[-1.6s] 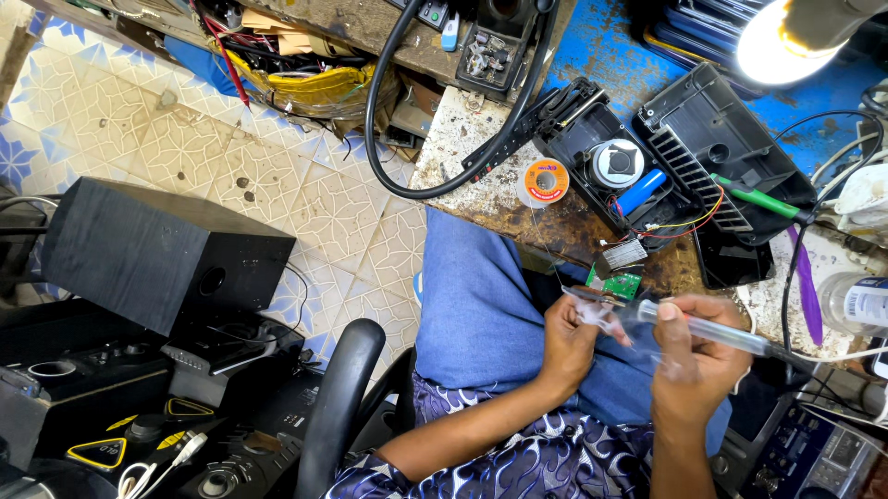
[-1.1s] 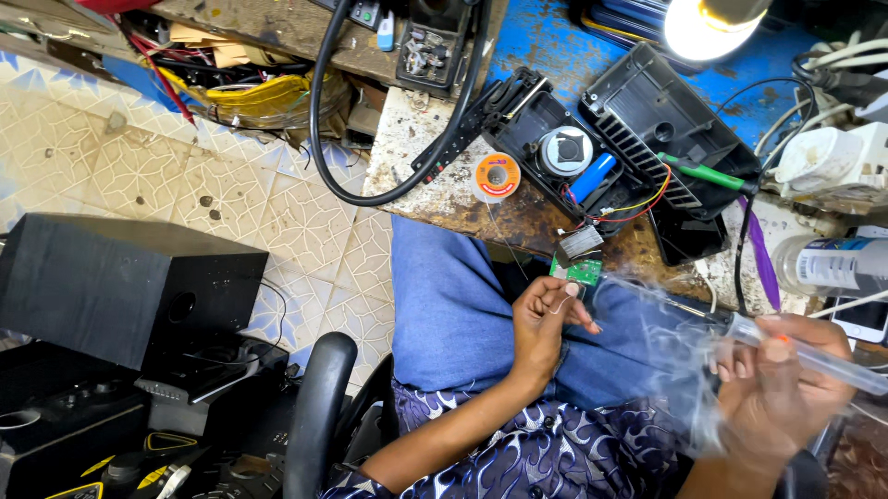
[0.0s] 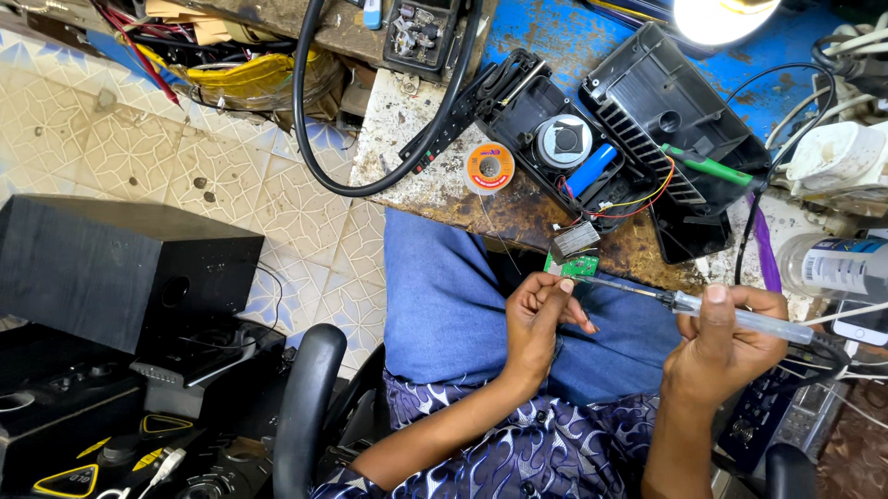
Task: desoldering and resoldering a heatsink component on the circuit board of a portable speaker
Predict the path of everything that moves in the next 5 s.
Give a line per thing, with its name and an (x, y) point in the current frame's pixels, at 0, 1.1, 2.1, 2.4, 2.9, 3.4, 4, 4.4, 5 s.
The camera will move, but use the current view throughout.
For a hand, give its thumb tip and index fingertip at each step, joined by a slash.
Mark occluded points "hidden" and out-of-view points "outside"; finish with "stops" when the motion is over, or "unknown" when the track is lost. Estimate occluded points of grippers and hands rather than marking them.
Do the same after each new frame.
soldering iron with clear handle: (697, 306) (685, 317) (685, 314) (686, 314) (684, 318) (683, 317) (682, 314) (683, 315) (648, 328)
right hand: (722, 289)/(724, 308) (700, 304)/(714, 312) (700, 301)/(714, 310) (701, 302)/(715, 312) (701, 304)/(713, 312) (700, 302)/(714, 312) (698, 301)/(713, 311) (698, 302)/(715, 311) (655, 328)/(673, 321)

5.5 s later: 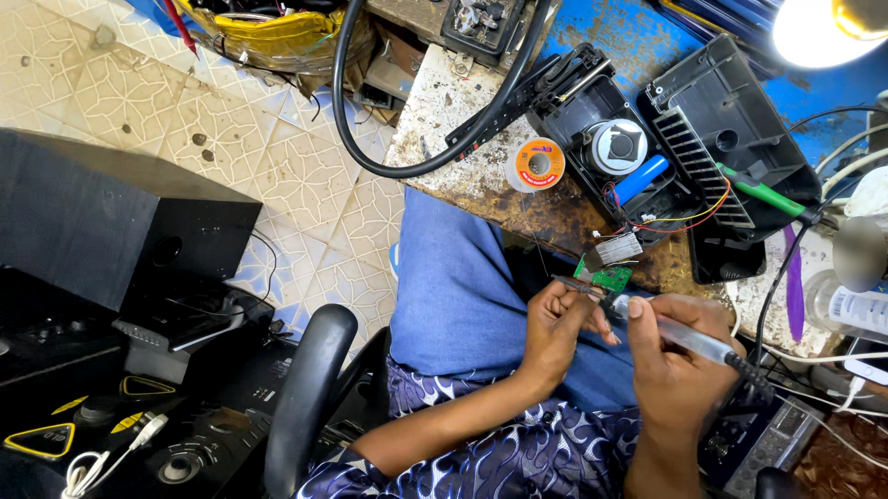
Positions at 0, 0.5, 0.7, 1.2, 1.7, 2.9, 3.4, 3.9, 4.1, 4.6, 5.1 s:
soldering iron with clear handle: (649, 319) (643, 313) (666, 322) (766, 308) (718, 271) (715, 263) (714, 273) (711, 277) (712, 276) (715, 267) (720, 278)
right hand: (641, 298)/(651, 312) (639, 292)/(648, 306) (679, 310)/(694, 318) (799, 313)/(800, 294) (741, 269)/(733, 258) (730, 248)/(728, 251) (731, 264)/(730, 257) (729, 278)/(726, 265) (731, 277)/(727, 263) (733, 262)/(736, 252) (741, 259)/(751, 263)

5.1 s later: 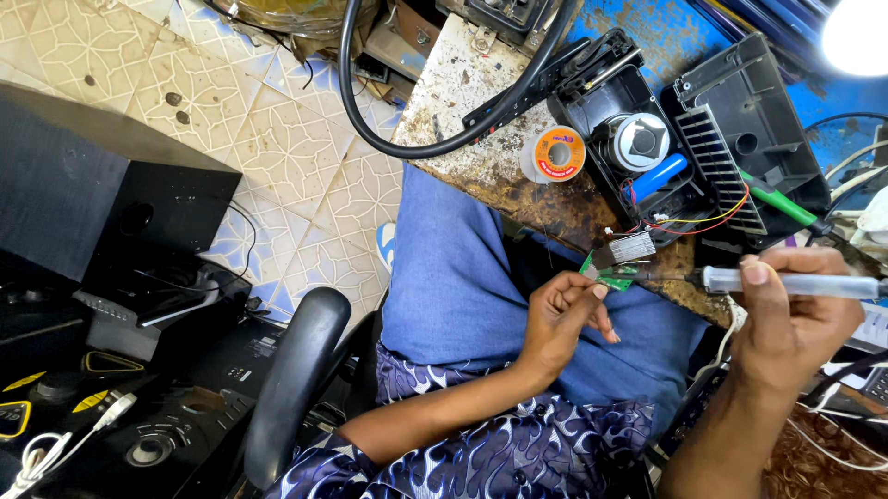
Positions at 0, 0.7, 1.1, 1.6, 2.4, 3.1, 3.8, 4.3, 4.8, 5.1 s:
soldering iron with clear handle: (733, 280) (776, 292) (740, 265) (730, 267) (729, 289) (723, 299) (724, 310) (718, 312) (719, 319) (726, 317)
right hand: (757, 262)/(763, 267) (813, 278)/(816, 285) (768, 240)/(767, 257) (754, 243)/(748, 258) (749, 271)/(752, 277) (737, 287)/(745, 287) (731, 301)/(740, 296) (720, 304)/(727, 297) (714, 324)/(715, 308) (728, 328)/(726, 308)

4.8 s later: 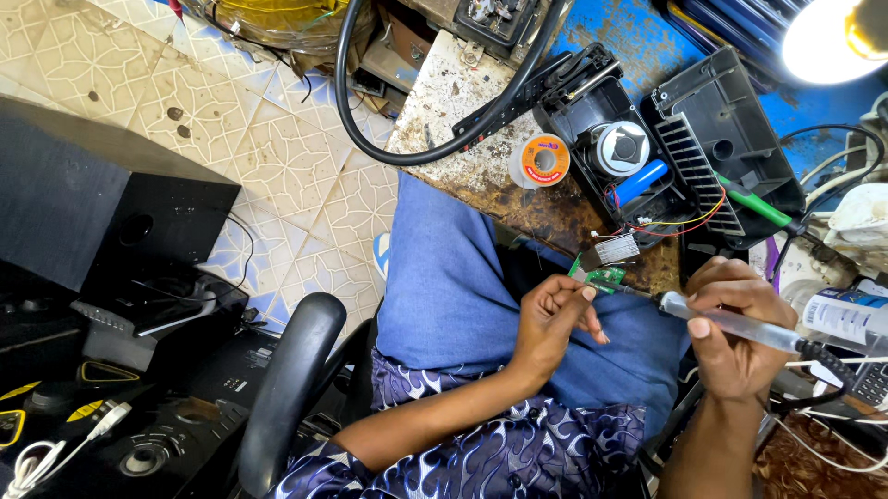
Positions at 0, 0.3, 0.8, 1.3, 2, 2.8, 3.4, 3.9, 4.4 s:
soldering iron with clear handle: (701, 313) (707, 311) (747, 315) (687, 304) (645, 313) (634, 304) (726, 300) (708, 281) (709, 281)
right hand: (695, 317)/(697, 303) (708, 321)/(707, 303) (755, 326)/(752, 306) (693, 312)/(703, 292) (648, 329)/(628, 313) (638, 320)/(621, 305) (750, 292)/(761, 284) (729, 265)/(730, 273) (731, 267)/(731, 271)

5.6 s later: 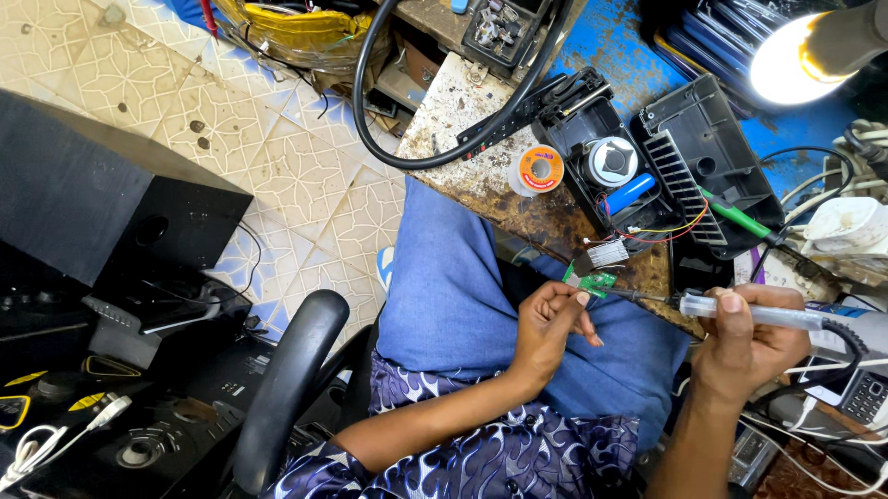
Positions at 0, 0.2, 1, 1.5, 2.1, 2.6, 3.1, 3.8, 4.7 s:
soldering iron with clear handle: (708, 308) (704, 307) (703, 309) (755, 338) (814, 398) outside outside (608, 259) (711, 280)
small green circuit board: (591, 281) (591, 282) (592, 282) (590, 281) (592, 285) (595, 290) (601, 293) (586, 293) (610, 254)
left hand: (584, 296)/(581, 301) (585, 297)/(581, 301) (585, 297)/(582, 300) (585, 296)/(582, 301) (575, 296)/(581, 310) (576, 299)/(587, 309) (581, 299)/(572, 308) (584, 297)/(578, 287) (592, 253)/(592, 230)
right hand: (731, 298)/(733, 299) (729, 296)/(731, 298) (728, 299)/(730, 302) (799, 341)/(790, 345) (858, 405)/(846, 401) outside outside (613, 301)/(590, 282) (679, 305)/(683, 285)

